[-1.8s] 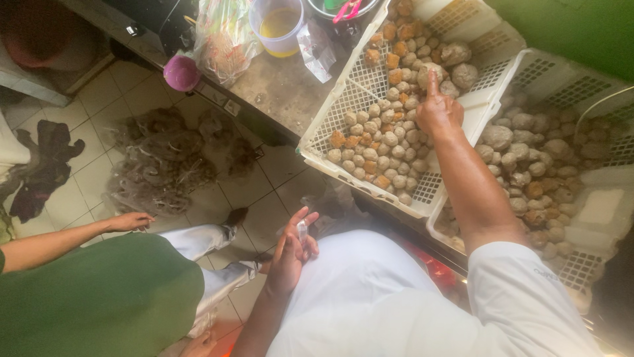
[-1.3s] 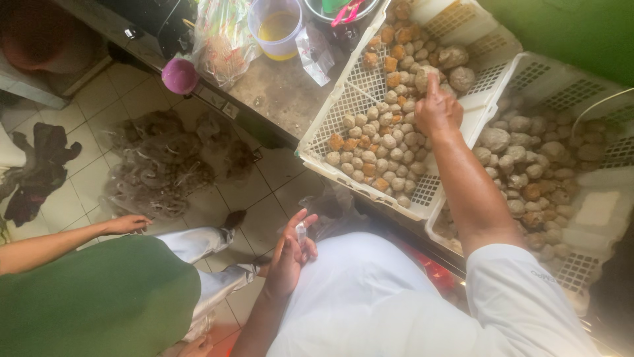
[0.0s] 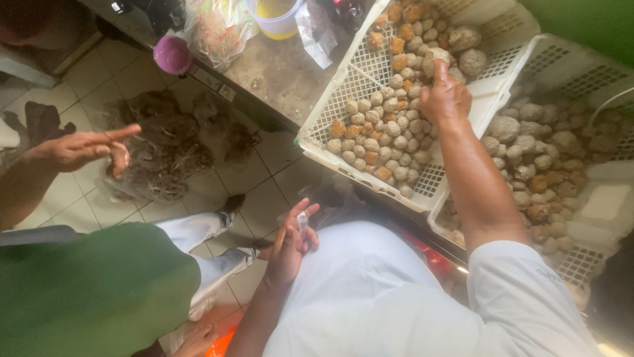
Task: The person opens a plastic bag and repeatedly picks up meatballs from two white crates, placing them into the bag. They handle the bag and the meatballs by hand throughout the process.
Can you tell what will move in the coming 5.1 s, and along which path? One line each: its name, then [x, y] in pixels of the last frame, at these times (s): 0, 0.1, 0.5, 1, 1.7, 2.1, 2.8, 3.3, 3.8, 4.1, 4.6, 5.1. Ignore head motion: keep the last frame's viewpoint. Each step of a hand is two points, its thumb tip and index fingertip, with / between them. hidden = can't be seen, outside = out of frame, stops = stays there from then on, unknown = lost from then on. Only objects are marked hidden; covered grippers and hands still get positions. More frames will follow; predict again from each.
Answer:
clear plastic bag with meatballs: [330, 198] [329, 199] [273, 188] [271, 122] [269, 62] [271, 71] [271, 71] [271, 71] [271, 71] [266, 67] [275, 78] [264, 72]
left hand: [285, 228]/[306, 201] [284, 219]/[300, 196] [222, 174]/[223, 142] unknown
right hand: [427, 87]/[442, 55] [427, 87]/[439, 59] [417, 83]/[428, 58] [415, 86]/[425, 63] [383, 93]/[388, 73] [419, 145]/[437, 137] [410, 143]/[423, 134] [405, 139]/[417, 128] [408, 135]/[417, 125] [402, 137]/[411, 124] [393, 152]/[400, 139] [421, 175]/[432, 164]

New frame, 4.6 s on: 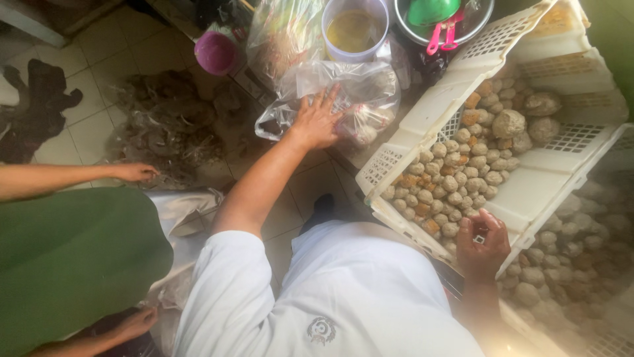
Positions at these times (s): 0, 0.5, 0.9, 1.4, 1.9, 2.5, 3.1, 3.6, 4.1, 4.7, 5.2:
clear plastic bag with meatballs: [339, 102] [336, 98] [351, 108] [351, 108] [351, 108] [351, 108] [351, 108] [351, 108] [351, 108] [318, 105] [311, 112]
empty clear plastic bag with red print: hidden hidden hidden hidden outside outside outside [421, 35] [330, 268] [356, 307] [369, 319]
left hand: [339, 140]/[354, 105] [338, 133]/[342, 109] [397, 10]/outside outside outside outside outside [460, 132]/[476, 128] [426, 331]/[421, 320] [342, 133]/[347, 103] [357, 106]/[355, 83]
right hand: [466, 221]/[480, 212] [487, 249]/[505, 243] [482, 244]/[499, 238] [488, 244]/[508, 237] [488, 239]/[504, 234] [491, 238]/[508, 232] [493, 237]/[509, 232] [492, 230]/[527, 221] [399, 296]/[399, 275] [409, 317]/[412, 309] [397, 342]/[408, 326]

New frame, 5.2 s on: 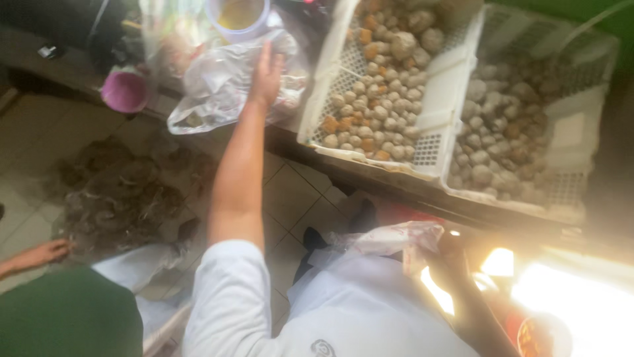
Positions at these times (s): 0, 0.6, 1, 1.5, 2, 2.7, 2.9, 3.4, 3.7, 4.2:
clear plastic bag with meatballs: [243, 84] [260, 61] stops
empty clear plastic bag with red print: [381, 241] [336, 207] [327, 179] [276, 215] [299, 209] [307, 207] stops
large grey meatball: hidden [510, 89] [510, 89] [510, 89] [498, 84] [425, 73] [428, 63] stops
left hand: [280, 55]/[270, 38] [275, 210]/[283, 199] [263, 225]/[287, 203] [252, 230]/[254, 226] [306, 219]/[309, 228] [318, 213]/[319, 215] [319, 212]/[320, 212] [328, 203]/[326, 199] [322, 203]/[322, 201] [321, 205]/[322, 200]
right hand: [415, 246]/[418, 228] [384, 192]/[369, 190] [381, 179]/[375, 152] [496, 104]/[504, 95] [487, 87]/[479, 78] [459, 68]/[453, 63] [471, 85]/[478, 70] [488, 127]/[494, 124] [479, 117]/[486, 102] [467, 125]/[470, 110]

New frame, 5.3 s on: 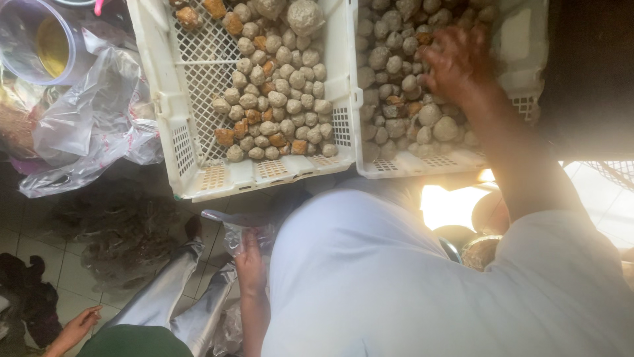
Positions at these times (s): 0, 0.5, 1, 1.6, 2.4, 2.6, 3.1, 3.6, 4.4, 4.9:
empty clear plastic bag with red print: [243, 230] [238, 232] [246, 242] [245, 241] [248, 236] [259, 260] [241, 270] [215, 271] [181, 268] [211, 277]
left hand: [251, 235]/[258, 226] [255, 235]/[255, 225] [259, 245]/[263, 238] [260, 240]/[267, 233] [270, 248]/[266, 242] [284, 284]/[290, 271] [214, 282]/[219, 272] [216, 278]/[228, 275] [226, 267]/[226, 280] [211, 282]/[177, 287]
right hand: [423, 80]/[420, 52] [402, 125]/[391, 87] [265, 13]/outside outside [269, 215]/[246, 204] [283, 253]/[266, 258] [253, 240]/[253, 234] [214, 243]/[219, 234] [218, 241]/[214, 239] [225, 256]/[228, 252]

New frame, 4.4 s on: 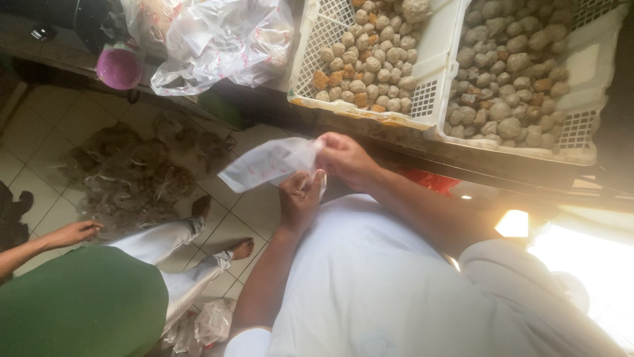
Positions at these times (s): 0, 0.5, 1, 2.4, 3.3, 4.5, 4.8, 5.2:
clear plastic bag with meatballs: [230, 42] [230, 42] [230, 42] [230, 42] [230, 42] [236, 36] [238, 25] [227, 24]
empty clear plastic bag with red print: [275, 164] [311, 174] [328, 156] [286, 157] [276, 168] [150, 116] [119, 102] [122, 98]
left hand: [319, 176]/[311, 191] [301, 185]/[280, 168] [299, 195]/[291, 171] [339, 174]/[313, 156] [325, 168]/[305, 152] [142, 33]/[157, 47] [156, 2]/[185, 39] [143, 17]/[162, 19]
right hand: [321, 149]/[316, 147] [335, 156]/[337, 154] [374, 150]/[364, 132] [418, 77]/[415, 69] [414, 78]/[411, 69] [406, 69]/[408, 63] [401, 65]/[404, 59] [396, 65]/[398, 61]

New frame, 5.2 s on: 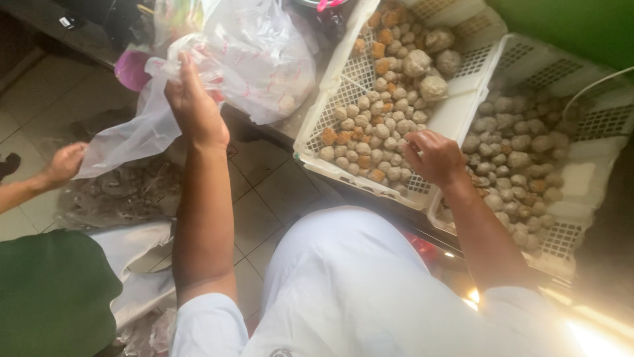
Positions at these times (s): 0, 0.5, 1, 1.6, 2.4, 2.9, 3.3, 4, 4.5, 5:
clear plastic bag with meatballs: [260, 60] [285, 69] [287, 89] [322, 82] [300, 79] [289, 74] [266, 62] [268, 60] [284, 62] [310, 62]
empty clear plastic bag with red print: [139, 124] [186, 135] [210, 164] [208, 164] [212, 161] [207, 156] [165, 164] [173, 140] [195, 127] [242, 128]
left hand: [179, 57]/[197, 59] [256, 122]/[260, 115] [291, 159]/[249, 128] [301, 179]/[261, 150] [283, 154]/[242, 124] [271, 135]/[225, 103] [244, 131]/[185, 91] [250, 121]/[201, 87] [256, 108]/[203, 68] [265, 148]/[226, 124]
right hand: [406, 141]/[409, 137] [423, 124]/[423, 118] [410, 94]/[411, 82] [323, 104]/[331, 75] [307, 98]/[296, 41] [299, 94]/[282, 31] [282, 89]/[257, 13] [285, 82]/[262, 13] [299, 56]/outside [516, 96]/[519, 84]

